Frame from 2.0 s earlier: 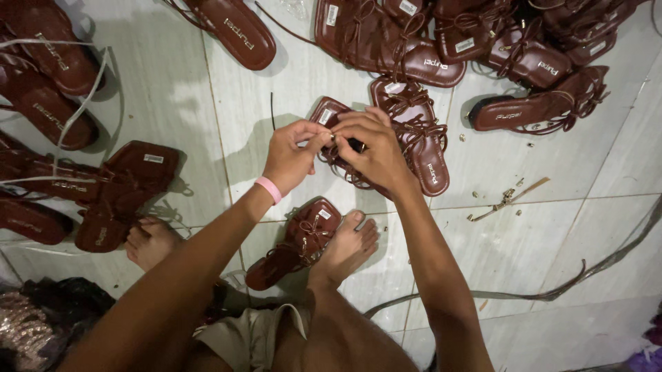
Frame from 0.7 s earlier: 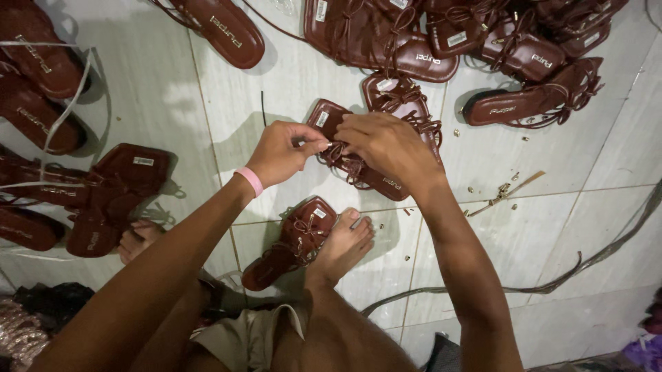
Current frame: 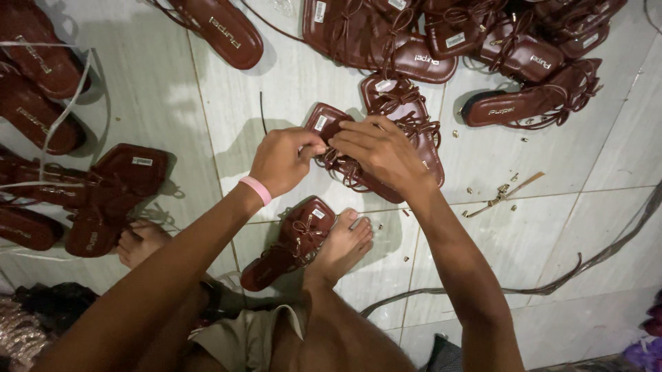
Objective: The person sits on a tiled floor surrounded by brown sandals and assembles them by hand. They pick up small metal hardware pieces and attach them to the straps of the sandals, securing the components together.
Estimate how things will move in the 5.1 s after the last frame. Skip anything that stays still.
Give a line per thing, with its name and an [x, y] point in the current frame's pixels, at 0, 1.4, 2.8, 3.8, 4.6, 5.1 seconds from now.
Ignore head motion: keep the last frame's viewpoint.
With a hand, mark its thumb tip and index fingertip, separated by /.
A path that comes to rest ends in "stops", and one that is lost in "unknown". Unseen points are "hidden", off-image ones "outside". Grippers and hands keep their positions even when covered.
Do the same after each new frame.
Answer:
left hand: [320, 149]/[321, 146] [325, 150]/[324, 147] [340, 163]/[342, 155] [333, 163]/[329, 162] [312, 203]/[301, 188] [301, 242]/[317, 209]
right hand: [357, 152]/[335, 139] [336, 155]/[334, 149] [387, 181]/[395, 164] [388, 181]/[396, 164] [373, 203]/[395, 161] [375, 204]/[396, 163]

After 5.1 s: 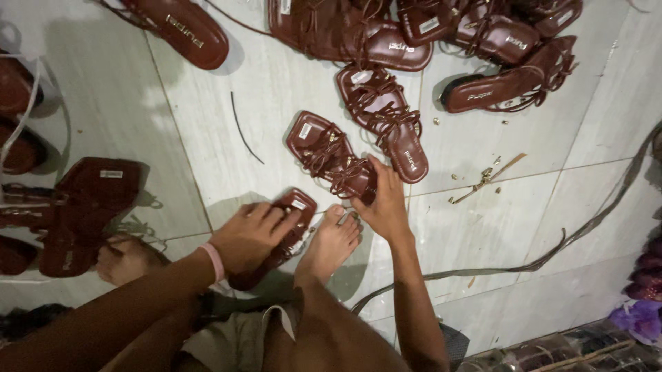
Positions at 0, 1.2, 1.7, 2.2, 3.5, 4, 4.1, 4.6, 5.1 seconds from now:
brown strappy sandal: [331, 157] [238, 128] [216, 137] [236, 120] stops
brown strappy sandal: [273, 240] [166, 131] stops
brown strappy sandal: hidden outside outside [303, 79] [368, 202] [370, 211] [360, 213] stops
left hand: [281, 243]/[295, 208] [116, 16]/outside outside [287, 73]/[297, 42] [361, 214]/[375, 205] [360, 227]/[381, 196] [355, 221]/[371, 189] [281, 286]/[301, 286] [281, 281]/[298, 281]
right hand: [353, 199]/[371, 156] [236, 217]/[269, 157] [207, 208]/[248, 147] [306, 198]/[311, 174] [444, 224]/[456, 220] [395, 303]/[406, 297] [387, 305]/[400, 300] [366, 301]/[378, 298] [373, 295]/[377, 295]

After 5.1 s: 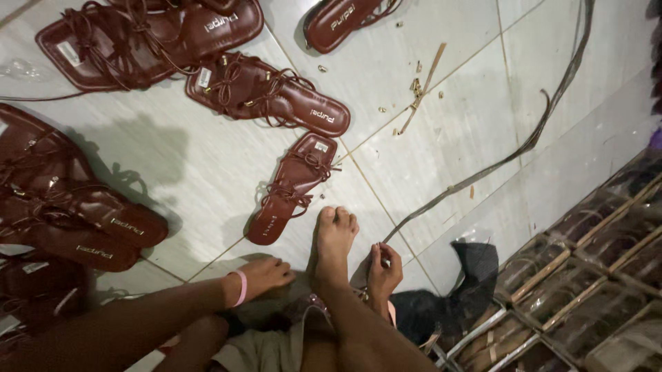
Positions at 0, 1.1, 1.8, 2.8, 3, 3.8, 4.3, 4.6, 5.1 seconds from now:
brown strappy sandal: [292, 188] [292, 188] [292, 188] [289, 195] [291, 196] [302, 193] stops
small gold metal cord tip: [378, 246] [346, 200] [335, 190] [314, 199] [316, 197] [320, 210] stops
left hand: [278, 280]/[294, 272] [302, 275]/[302, 269] [265, 168]/[273, 154] [295, 215]/[290, 218] [301, 220]/[296, 222] [314, 215]/[312, 209] [319, 219]/[315, 213] stops
right hand: [376, 246]/[381, 244] [353, 196]/[351, 191] [340, 192]/[340, 186] [317, 203]/[315, 196] [319, 201]/[318, 195] [326, 215]/[326, 208] stops

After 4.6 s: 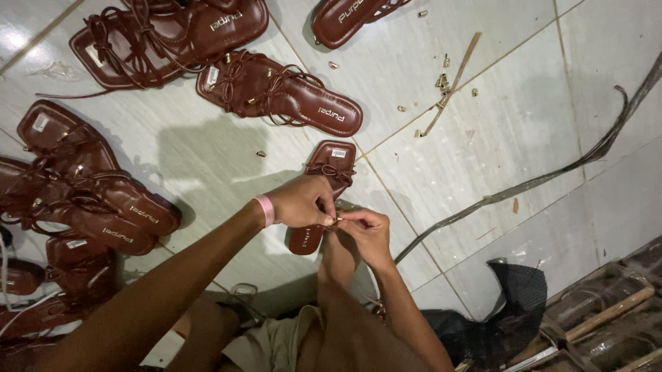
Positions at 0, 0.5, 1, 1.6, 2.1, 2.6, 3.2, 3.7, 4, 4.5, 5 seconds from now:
brown strappy sandal: [321, 196] [319, 197] [321, 194] [322, 192] [323, 192] [322, 191] [320, 191] [322, 191] [320, 190] [308, 189] [314, 184]
small gold metal cord tip: [338, 218] [338, 216] [339, 214] [340, 204] [337, 199] [336, 195] [331, 200] [332, 200] [328, 199] [314, 196] [319, 189]
left hand: [329, 224]/[329, 217] [331, 223]/[328, 216] [329, 213]/[328, 212] [334, 213]/[332, 205] [326, 209]/[326, 202] [328, 208]/[327, 198] [320, 203]/[319, 204] [315, 209]/[318, 202] [317, 204]/[320, 202] [307, 202]/[304, 199] [316, 203]/[322, 201]
right hand: [342, 221]/[342, 216] [342, 217]/[341, 212] [351, 215]/[345, 208] [344, 207]/[342, 201] [342, 201]/[339, 192] [341, 199]/[338, 189] [338, 202]/[335, 197] [345, 201]/[336, 196] [337, 204]/[334, 198] [357, 177]/[362, 169] [354, 172]/[356, 165]

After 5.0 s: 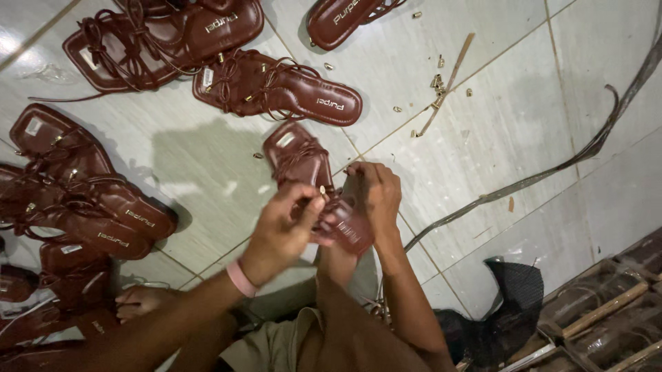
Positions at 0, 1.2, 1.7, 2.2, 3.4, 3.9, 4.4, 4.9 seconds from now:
brown strappy sandal: [316, 186] [311, 199] [313, 198] stops
small gold metal cord tip: [322, 190] [323, 207] [329, 214] [328, 214] [319, 210] [317, 213] [321, 209] [325, 218]
left hand: [319, 204]/[324, 203] [325, 216]/[328, 201] [326, 219]/[328, 209] [324, 217]/[329, 211] [313, 214]/[319, 205] [313, 217]/[314, 206] [317, 213]/[323, 205] [319, 221]/[324, 212]
right hand: [354, 174]/[356, 167] [336, 208]/[338, 204] [332, 219]/[337, 215] [337, 221]/[339, 212] [323, 212]/[328, 206] [324, 218]/[327, 211] [331, 207]/[332, 202] [339, 230]/[336, 223]

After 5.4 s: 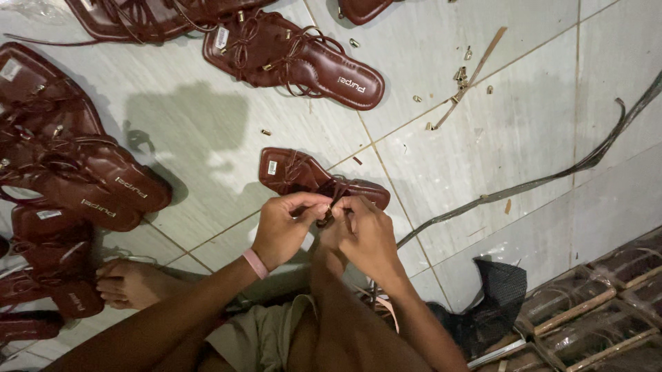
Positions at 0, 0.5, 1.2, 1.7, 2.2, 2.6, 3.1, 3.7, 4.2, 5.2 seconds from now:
small gold metal cord tip: [329, 208] [327, 212] [329, 208] [330, 205] [329, 204] [311, 200] hidden hidden hidden hidden
left hand: [322, 209]/[328, 202] [322, 213]/[327, 207] [323, 209]/[328, 203] [325, 205]/[328, 199] [324, 207]/[328, 201] [306, 202]/[312, 195] [267, 161]/[274, 150] [270, 148]/[275, 137] [281, 159]/[286, 149] [314, 240]/[318, 243]
right hand: [337, 214]/[339, 206] [337, 218]/[339, 213] [332, 213]/[335, 211] [337, 209]/[338, 207] [339, 215]/[344, 206] [347, 213]/[351, 203] [344, 210]/[353, 170] [283, 237]/[280, 231] [277, 215]/[278, 205] [327, 243]/[321, 246]

